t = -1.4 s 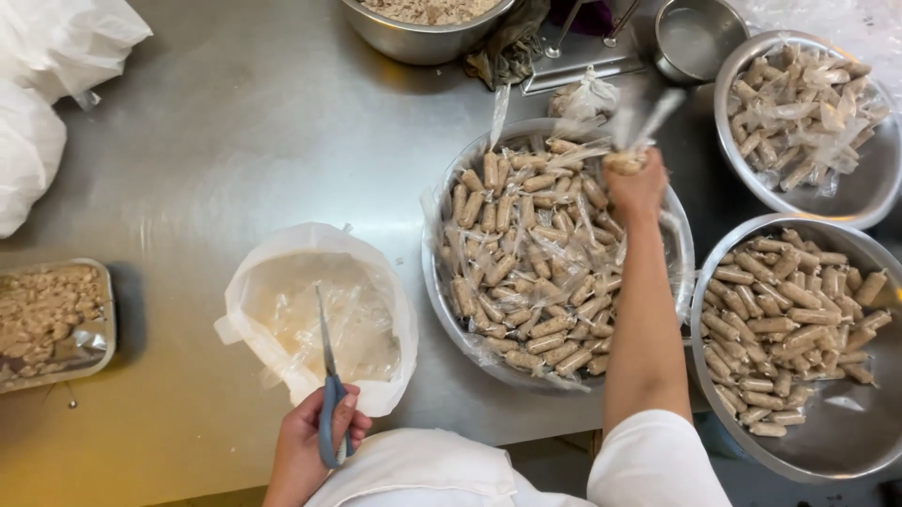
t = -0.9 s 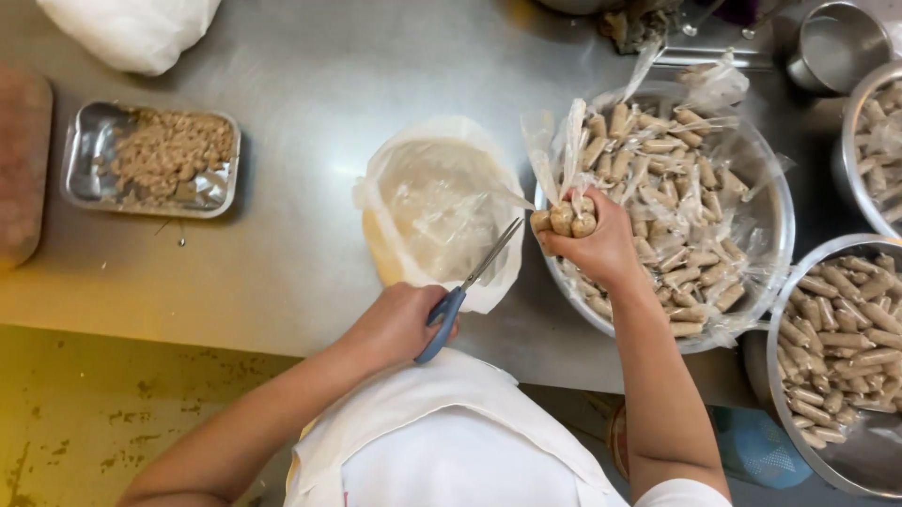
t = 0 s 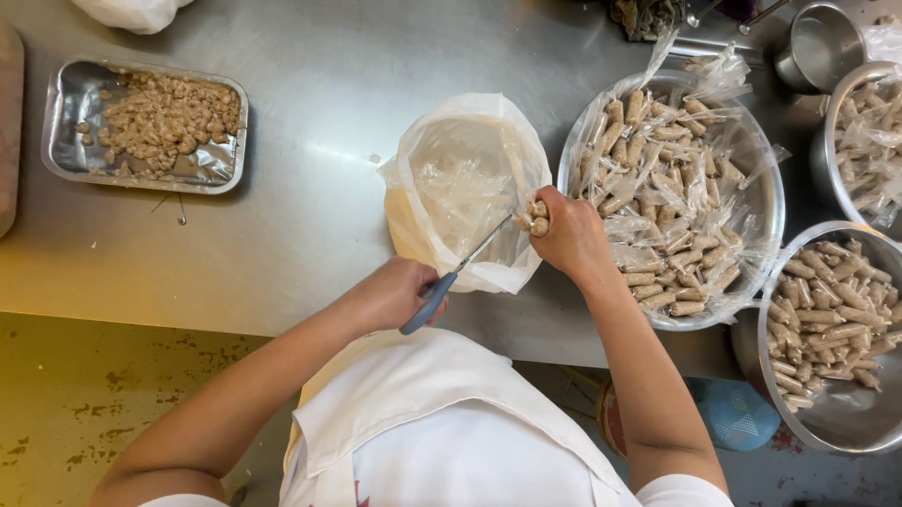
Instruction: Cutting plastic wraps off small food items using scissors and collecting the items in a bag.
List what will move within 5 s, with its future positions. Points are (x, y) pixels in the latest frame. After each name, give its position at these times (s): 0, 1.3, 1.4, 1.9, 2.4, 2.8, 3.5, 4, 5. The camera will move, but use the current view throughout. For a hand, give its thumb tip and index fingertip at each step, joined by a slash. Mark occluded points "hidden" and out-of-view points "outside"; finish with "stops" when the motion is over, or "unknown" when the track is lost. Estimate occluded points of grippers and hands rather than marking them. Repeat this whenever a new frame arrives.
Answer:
blue-handled scissors: (454, 275) (441, 277) (450, 281) (440, 279) (446, 280) (449, 272) (453, 263) (482, 270) (481, 277)
bunch of wrapped sausages: (534, 218) (521, 223) (523, 222) (513, 233) (520, 228) (509, 232) (556, 184) (571, 179) (564, 186)
left hand: (451, 312)/(434, 311) (440, 315)/(428, 313) (446, 317)/(430, 311) (434, 316)/(420, 311) (433, 318)/(438, 311) (440, 311)/(443, 304) (457, 301)/(461, 306) (489, 298)/(486, 315) (487, 303)/(484, 321)
right hand: (537, 233)/(538, 208) (531, 232)/(522, 206) (531, 234)/(521, 204) (521, 250)/(504, 205) (525, 246)/(511, 196) (515, 249)/(500, 198) (553, 178)/(559, 178) (574, 168)/(581, 156) (570, 173)/(577, 163)

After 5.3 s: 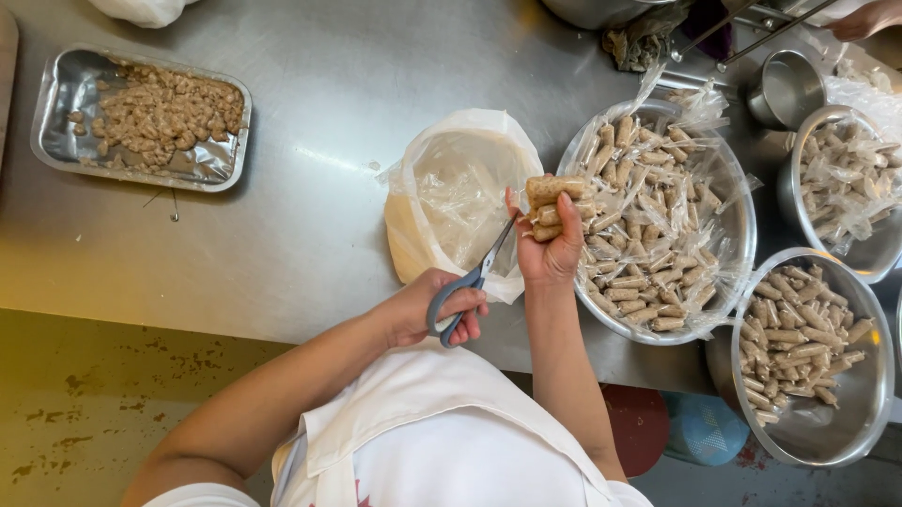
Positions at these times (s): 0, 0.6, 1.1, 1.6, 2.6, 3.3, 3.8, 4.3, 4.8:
blue-handled scissors: (478, 273) (470, 277) (455, 289) (496, 226) (465, 199) (478, 204) (475, 218) (478, 237) (474, 264)
bunch of wrapped sausages: (555, 206) (554, 217) (547, 231) (507, 266) hidden hidden hidden hidden hidden
bunch of wrapped sausages: hidden hidden hidden hidden hidden hidden (657, 235) (625, 283) (670, 261)
left hand: (486, 298)/(483, 315) (478, 302)/(479, 320) (464, 304)/(460, 323) (495, 265)/(496, 218) (463, 229)/(457, 198) (488, 233)/(470, 209) (480, 244)/(473, 219) (474, 263)/(471, 237) (467, 282)/(470, 257)
right hand: (561, 194)/(565, 184) (554, 207)/(564, 200) (553, 222)/(553, 209) (477, 295)/(482, 243) (664, 262)/(678, 267) (626, 227)/(625, 231) (656, 244)/(663, 222) (635, 297)/(622, 274) (668, 278)/(671, 263)

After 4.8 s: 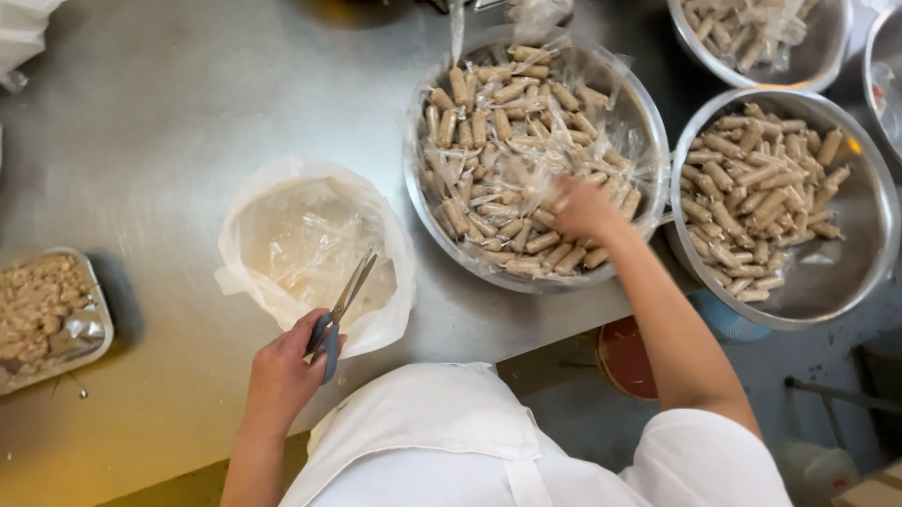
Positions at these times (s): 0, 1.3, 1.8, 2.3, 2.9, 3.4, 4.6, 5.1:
blue-handled scissors: (335, 318) (334, 279) (325, 309) (337, 336) (310, 356) (295, 365) (295, 372) (274, 367)
bunch of wrapped sausages: (555, 200) (534, 80) (525, 105) (387, 241) (355, 278) (353, 273) (356, 284) (358, 255)
left hand: (337, 340)/(326, 315) (330, 299)/(323, 274) (346, 345)/(341, 320) (339, 382)/(325, 366) (322, 391)/(326, 392) (303, 406)/(310, 399) (307, 410)/(311, 415) (292, 397)/(303, 402)
right hand: (559, 220)/(558, 200) (506, 101)/(538, 66) (499, 125)/(523, 77) (384, 281)/(365, 199) (365, 305)/(333, 247) (368, 290)/(333, 231) (383, 271)/(323, 245) (348, 261)/(331, 242)

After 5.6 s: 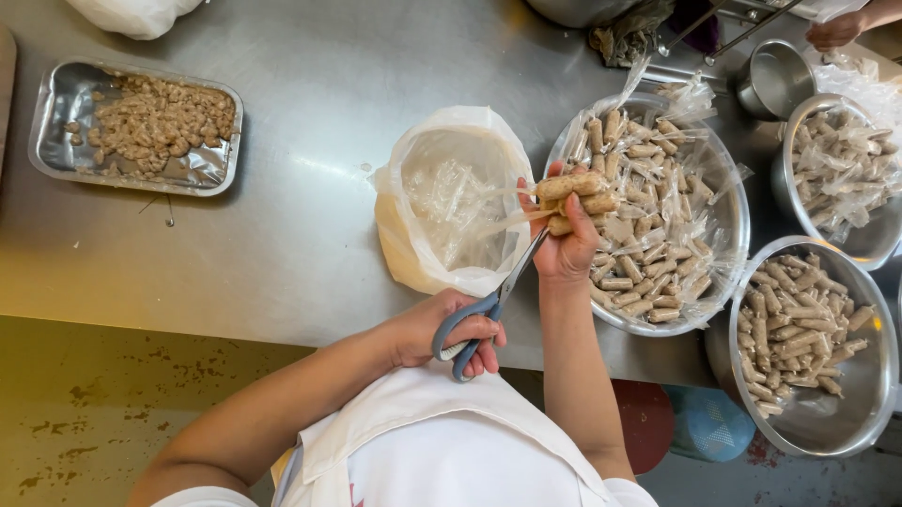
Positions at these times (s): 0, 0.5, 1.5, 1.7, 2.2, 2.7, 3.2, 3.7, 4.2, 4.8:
blue-handled scissors: (498, 297) (495, 289) (481, 274) (477, 272) (468, 273) (435, 257) (452, 245) (461, 230) (477, 239) (479, 238)
bunch of wrapped sausages: (572, 201) (562, 206) (547, 211) (545, 215) (547, 221) (843, 331) hidden hidden hidden hidden
bunch of wrapped sausages: hidden hidden hidden hidden hidden hidden hidden (607, 158) (634, 269) (717, 152)
left hand: (500, 329)/(497, 344) (500, 320)/(496, 335) (489, 306)/(483, 320) (488, 297)/(482, 313) (475, 294)/(474, 313) (442, 275)/(446, 289) (466, 266)/(467, 275) (476, 251)/(474, 259) (490, 260)/(488, 268) (494, 257)/(492, 264)
right hand: (571, 194)/(580, 175) (565, 199)/(567, 177) (546, 194)/(547, 199) (546, 196)/(547, 205) (552, 208)/(553, 209) (841, 309)/(845, 315) (637, 230)/(642, 223) (598, 172)/(626, 154) (627, 277)/(641, 261) (701, 158)/(721, 143)

